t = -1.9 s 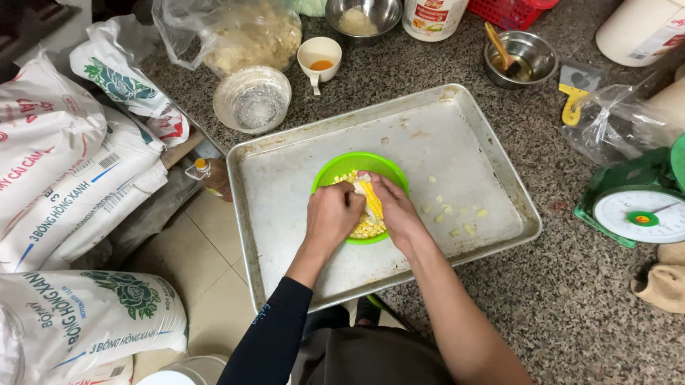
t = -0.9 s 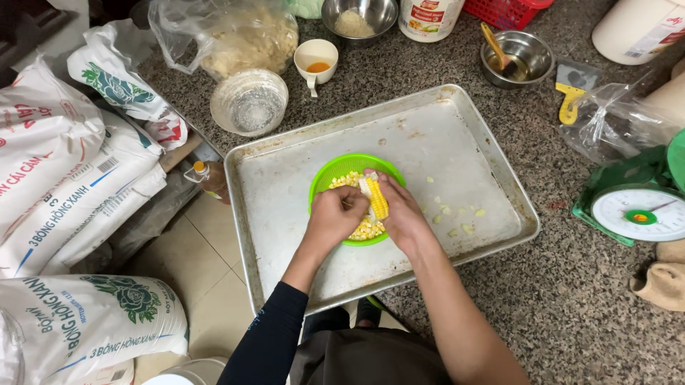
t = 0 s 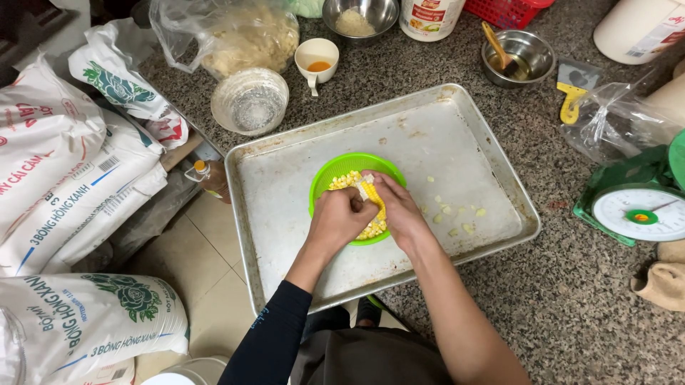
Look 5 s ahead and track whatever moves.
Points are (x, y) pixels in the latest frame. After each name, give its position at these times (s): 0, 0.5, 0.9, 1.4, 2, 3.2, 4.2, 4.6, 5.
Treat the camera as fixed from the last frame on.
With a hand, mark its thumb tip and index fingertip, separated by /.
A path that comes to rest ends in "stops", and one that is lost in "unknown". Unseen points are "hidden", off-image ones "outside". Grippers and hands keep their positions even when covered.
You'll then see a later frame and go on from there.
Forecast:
left hand: (371, 206)/(359, 211) (372, 201)/(368, 200) (365, 199)/(360, 203) (376, 209)/(362, 213) (376, 206)/(365, 209) (364, 203)/(361, 207) (382, 213)/(376, 207) (370, 208)/(364, 212) (380, 213)/(373, 212)
right hand: (377, 181)/(364, 175) (385, 175)/(372, 168) (378, 179)/(365, 172) (382, 178)/(368, 170) (385, 177)/(373, 167) (381, 176)/(368, 167) (392, 172)/(376, 164) (384, 178)/(371, 168) (392, 174)/(377, 171)

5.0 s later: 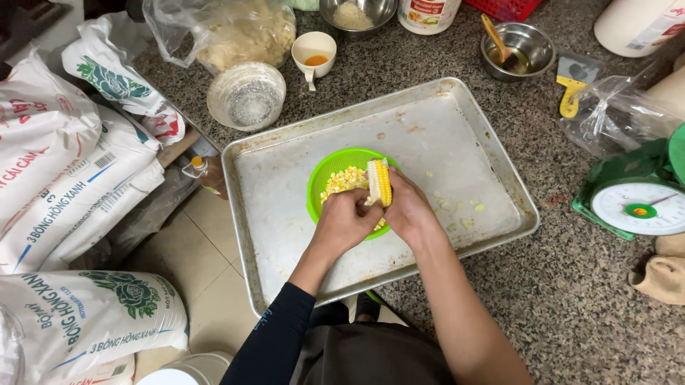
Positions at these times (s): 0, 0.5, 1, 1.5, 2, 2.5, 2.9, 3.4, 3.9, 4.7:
piece of corn cob: (379, 182) (378, 182) (387, 188) (374, 197) (376, 197) stops
left hand: (379, 207)/(372, 206) (367, 203)/(368, 194) (362, 205)/(364, 191) (361, 178)/(359, 190) (370, 185)/(361, 197) (361, 191)/(364, 191) (361, 186)/(363, 198) (368, 188)/(361, 195) (359, 190)/(362, 188) (362, 191)/(359, 185)
right hand: (391, 168)/(376, 165) (392, 166)/(374, 164) (399, 168)/(381, 162) (378, 175)/(361, 173) (379, 177)/(364, 172) (381, 175)/(366, 171) (378, 177)/(361, 176) (378, 176)/(363, 172) (384, 174)/(369, 170) (385, 174)/(370, 170)

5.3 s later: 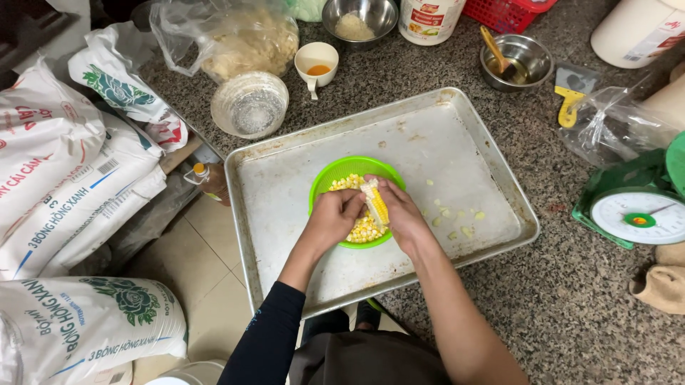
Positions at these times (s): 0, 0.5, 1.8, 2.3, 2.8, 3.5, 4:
left hand: (364, 196)/(366, 201) (374, 201)/(357, 219) (374, 201)/(363, 195) (370, 203)/(369, 205) (380, 202)/(365, 206) (376, 203)/(372, 201) (371, 209)/(367, 213)
right hand: (382, 182)/(366, 179) (380, 185)/(364, 181) (392, 180)/(378, 173) (385, 183)/(369, 177) (387, 180)/(371, 173) (392, 181)/(380, 170) (378, 185)/(367, 177)

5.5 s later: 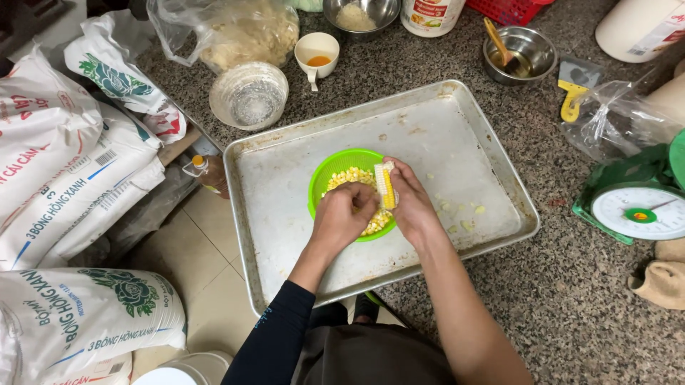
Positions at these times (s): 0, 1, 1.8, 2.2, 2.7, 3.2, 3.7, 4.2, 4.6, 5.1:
left hand: (376, 200)/(370, 199) (379, 208)/(366, 210) (373, 206)/(367, 212) (384, 210)/(376, 204) (376, 208)/(374, 198) (375, 206)/(370, 206) (371, 198)/(372, 191) (376, 181)/(363, 194) (371, 186)/(372, 185) (374, 187)/(361, 200)
right hand: (395, 170)/(384, 159) (383, 175)/(373, 166) (385, 175)/(375, 164) (394, 172)/(382, 162) (398, 169)/(385, 160) (392, 172)/(378, 161) (400, 170)/(387, 159) (387, 174)/(370, 167) stops

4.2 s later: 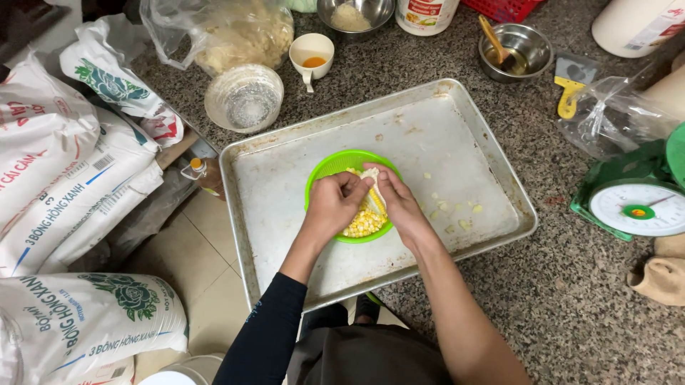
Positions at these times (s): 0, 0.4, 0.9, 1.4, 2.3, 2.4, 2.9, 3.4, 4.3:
left hand: (370, 181)/(358, 194) (366, 187)/(367, 185) (369, 187)/(357, 201) (368, 191)/(365, 190) (372, 192)/(359, 203) (368, 191)/(363, 201) (371, 192)/(364, 194) (364, 191)/(364, 196) (363, 194)/(363, 190)

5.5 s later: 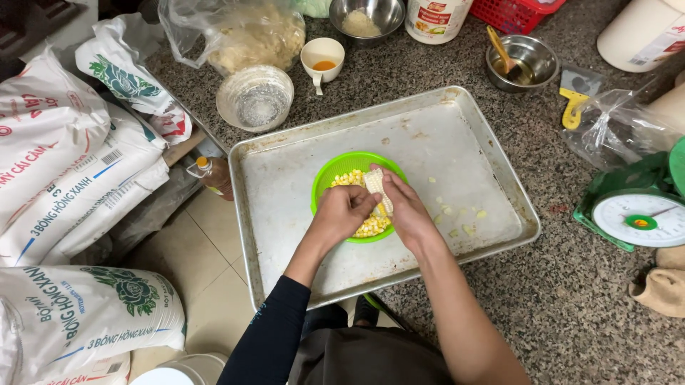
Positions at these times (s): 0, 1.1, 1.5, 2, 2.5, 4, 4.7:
left hand: (379, 198)/(361, 216) (371, 197)/(369, 204) (384, 202)/(365, 214) (366, 197)/(370, 196) (375, 200)/(370, 212) (382, 205)/(367, 219) (381, 207)/(365, 219)

